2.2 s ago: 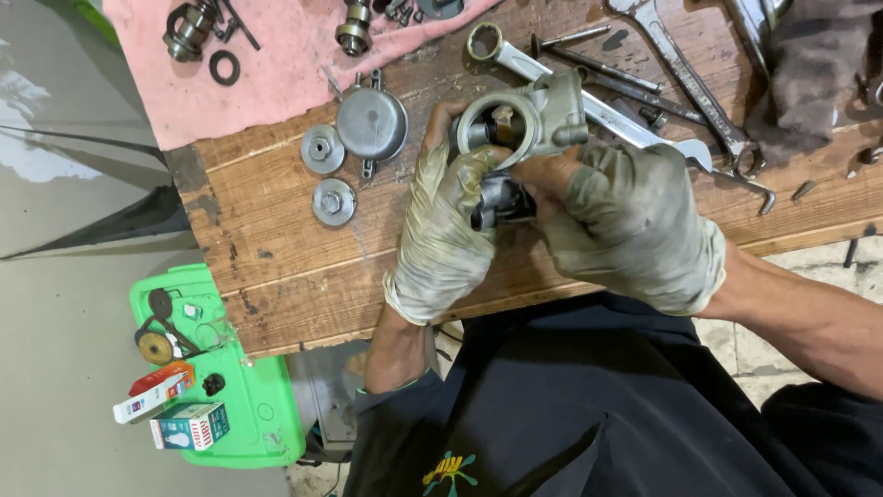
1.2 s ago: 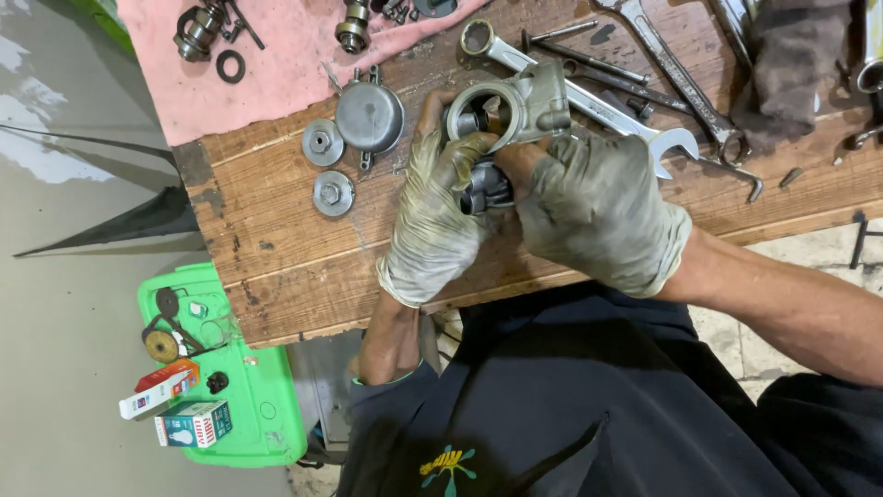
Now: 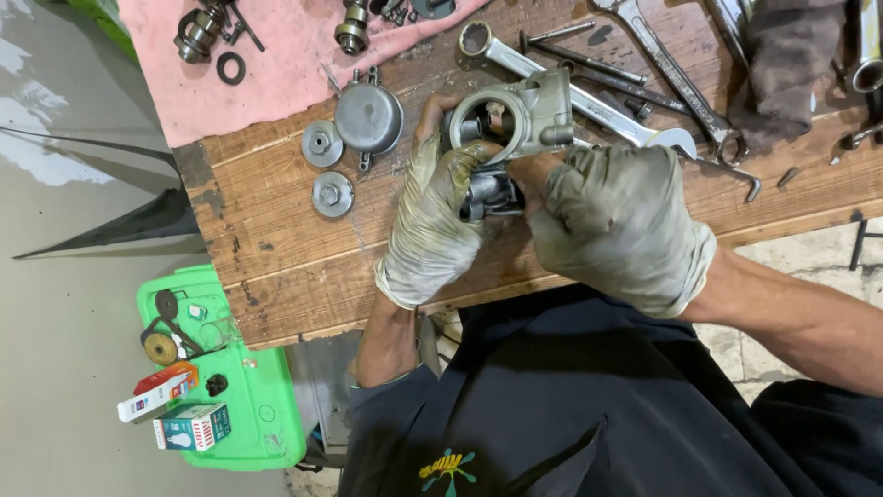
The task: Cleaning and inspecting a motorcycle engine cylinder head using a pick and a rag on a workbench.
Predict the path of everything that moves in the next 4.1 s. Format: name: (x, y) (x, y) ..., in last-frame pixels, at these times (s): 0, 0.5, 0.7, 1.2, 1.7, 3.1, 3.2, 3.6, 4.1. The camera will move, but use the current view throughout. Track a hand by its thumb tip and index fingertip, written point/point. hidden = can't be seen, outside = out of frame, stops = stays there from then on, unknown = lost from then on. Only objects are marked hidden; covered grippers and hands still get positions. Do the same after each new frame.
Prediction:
gray finned cylinder head: (515, 142) (517, 162) (513, 169) (512, 169) (511, 165) (516, 156) (508, 153) (512, 150) (513, 145)
thin metal pick: hidden (534, 197) (521, 209) hidden hidden (517, 186) hidden hidden hidden
left hand: (499, 191)/(502, 149) (498, 186)/(468, 139) (499, 194)/(467, 144) (497, 191)/(470, 148) (502, 215)/(487, 169) (500, 200)/(492, 161) (501, 181)/(477, 138) (503, 176)/(478, 136) (498, 195)/(503, 159)
right hand: (555, 183)/(518, 184) (568, 187)/(538, 192) (547, 182)/(564, 195) (526, 176)/(526, 193) (523, 181)/(521, 188) (547, 179)/(548, 209) (549, 180)/(543, 217) (544, 182)/(545, 221) (541, 178)/(546, 212)

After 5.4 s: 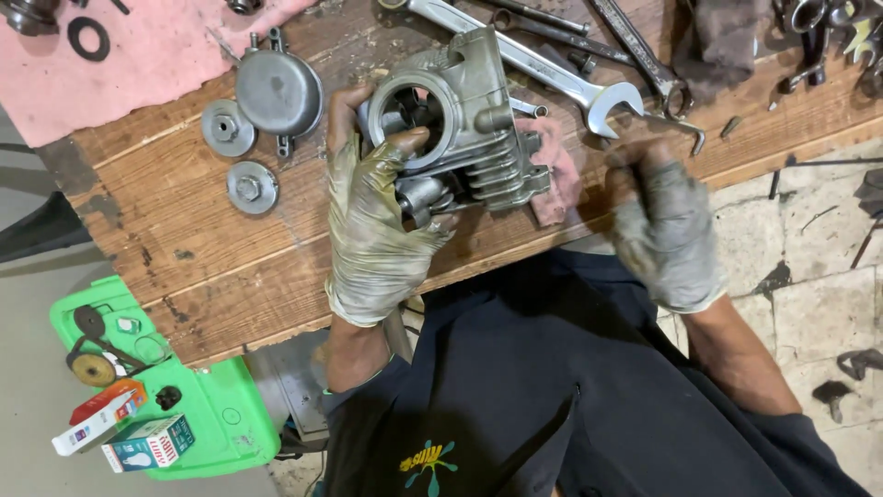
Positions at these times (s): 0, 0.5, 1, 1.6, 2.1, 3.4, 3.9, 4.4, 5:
gray finned cylinder head: (455, 133) (432, 139) (454, 138) (410, 157) (447, 136) (456, 140) (459, 141) (452, 149) (462, 142)
thin metal pick: hidden hidden (521, 186) (436, 171) hidden hidden hidden hidden hidden
small dirty pink rag: (555, 171) (640, 173) (508, 190) (422, 208) (464, 181) (448, 193) (424, 187) (502, 175) (544, 148)
left hand: (452, 194)/(425, 138) (457, 205)/(395, 138) (427, 202)/(425, 133) (411, 192)/(391, 143) (429, 181)/(374, 99) (467, 198)/(433, 140) (461, 196)/(433, 144) (436, 176)/(413, 130) (455, 200)/(432, 154)
right hand: (618, 174)/(613, 171) (723, 182)/(762, 168) (502, 189)/(506, 190) (464, 170)/(404, 142) (499, 171)/(449, 163) (471, 186)/(466, 181) (432, 185)/(464, 203) (548, 156)/(501, 138) (591, 160)/(587, 150)

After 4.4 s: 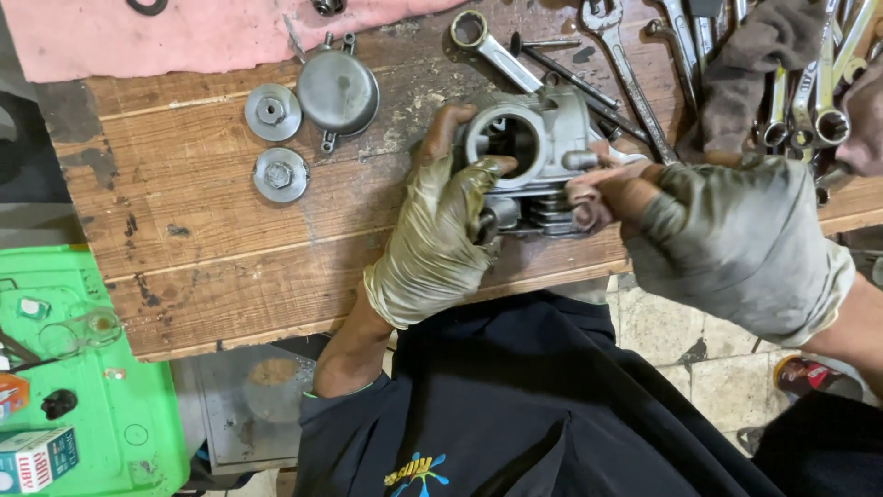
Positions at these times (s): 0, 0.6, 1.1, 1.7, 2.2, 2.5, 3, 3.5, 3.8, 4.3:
small dirty pink rag: (596, 191) (639, 175) (595, 163) (595, 153) (586, 144) (628, 145) (627, 119) stops
left hand: (509, 185)/(500, 138) (514, 212)/(518, 163) (529, 221)/(520, 164) (526, 214)/(511, 156) (510, 186)/(490, 112) (528, 219)/(512, 164) (511, 211)/(509, 163) (525, 200)/(507, 150) (524, 210)/(510, 137) (513, 204)/(479, 124)
right hand: (619, 186)/(586, 162) (659, 196)/(660, 187) (555, 207)/(537, 191) (569, 181)/(572, 197) (579, 155)/(552, 171) (607, 177)/(620, 164) (746, 180)/(731, 182) (566, 175)/(539, 184) (558, 182)/(567, 218) (544, 161)/(552, 198)

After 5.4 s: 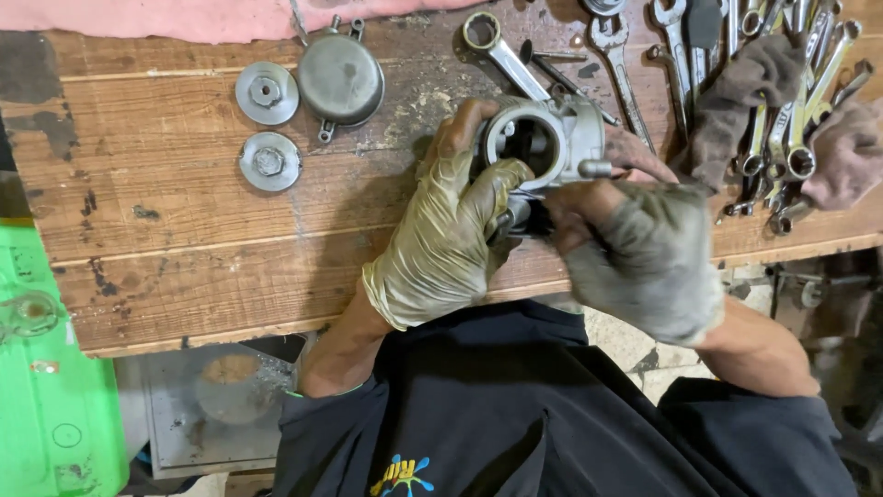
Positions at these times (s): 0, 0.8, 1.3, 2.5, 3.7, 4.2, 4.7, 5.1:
gray finned cylinder head: (548, 163) (544, 141) (553, 144) (553, 142) (555, 166) (555, 160) (554, 162) (562, 160)
thin metal pick: hidden hidden hidden hidden (569, 189) (561, 189) (561, 187) (553, 195)
left hand: (518, 195)/(513, 150) (488, 172)/(504, 118) (498, 187)/(538, 137) (508, 199)/(513, 73) (511, 182)/(512, 104) (500, 192)/(517, 132) (524, 200)/(531, 150) (522, 184)/(515, 104)
right hand: (579, 203)/(561, 213) (576, 166)/(554, 186) (593, 165)/(574, 184) (603, 170)/(589, 186) (586, 168)/(576, 194) (586, 174)/(578, 184) (613, 183)/(583, 187) (595, 185)/(579, 200)

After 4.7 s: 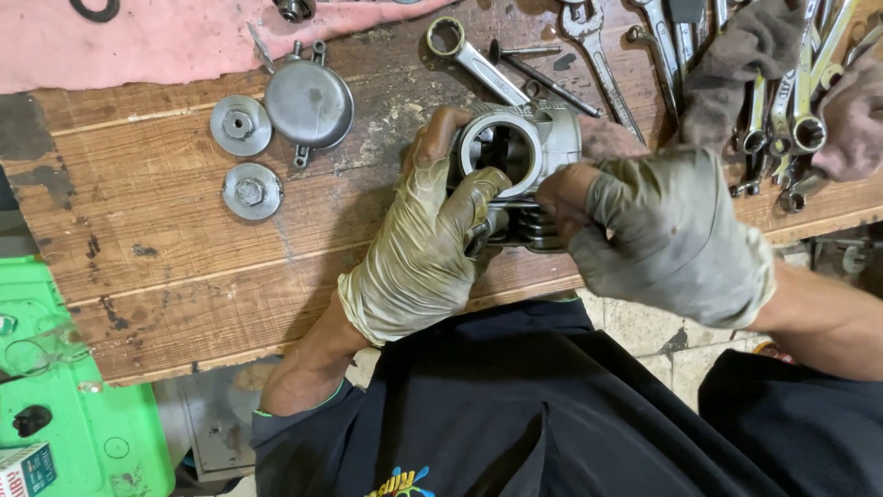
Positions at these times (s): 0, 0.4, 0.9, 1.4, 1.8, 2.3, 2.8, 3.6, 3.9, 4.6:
gray finned cylinder head: (523, 177) (526, 178) (521, 181) (521, 179) (524, 175) (524, 192) stops
thin metal pick: (530, 204) (521, 213) hidden hidden hidden (516, 237) (503, 248) hidden hidden hidden
left hand: (498, 217)/(497, 169) (491, 203)/(472, 127) (485, 213)/(496, 190) (486, 217)/(489, 177) (499, 221)/(497, 173) (504, 260)/(504, 189) (484, 226)/(493, 187) (491, 234)/(496, 199) (503, 229)/(481, 173) (496, 233)/(503, 196)
right hand: (583, 197)/(550, 204) (565, 199)/(547, 218) (542, 196)/(537, 220) (551, 202)/(536, 219) (551, 204)/(549, 217) (542, 227)/(521, 219) (545, 244)/(512, 242) (530, 236)/(510, 247) (511, 234)/(511, 267) (521, 238)/(514, 253)

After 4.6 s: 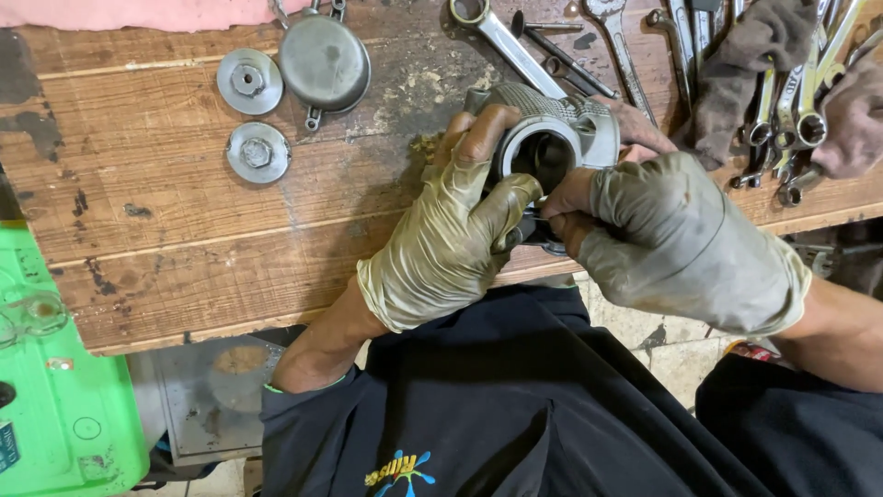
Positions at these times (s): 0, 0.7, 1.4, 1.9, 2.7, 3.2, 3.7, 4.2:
gray finned cylinder head: (549, 164) (550, 164) (546, 161) (549, 163) (548, 148) (560, 146) (547, 148) (541, 142)
thin metal pick: hidden hidden hidden (548, 214) (558, 181) hidden hidden hidden
small dirty pink rag: (639, 134) (639, 134) (639, 134) (639, 134) (639, 134) (639, 134) (639, 134) (633, 153)
left hand: (516, 205)/(529, 165) (518, 202)/(524, 171) (513, 200)/(510, 140) (518, 183)/(501, 108) (529, 203)/(528, 155) (553, 203)/(542, 153) (548, 205)/(524, 164) (549, 198)/(518, 161)
right hand: (551, 204)/(544, 218) (553, 206)/(557, 221) (546, 201)/(549, 220) (552, 200)/(561, 230) (590, 175)/(577, 189) (647, 157)/(639, 174) (724, 175)/(662, 176) (629, 209)/(623, 185)

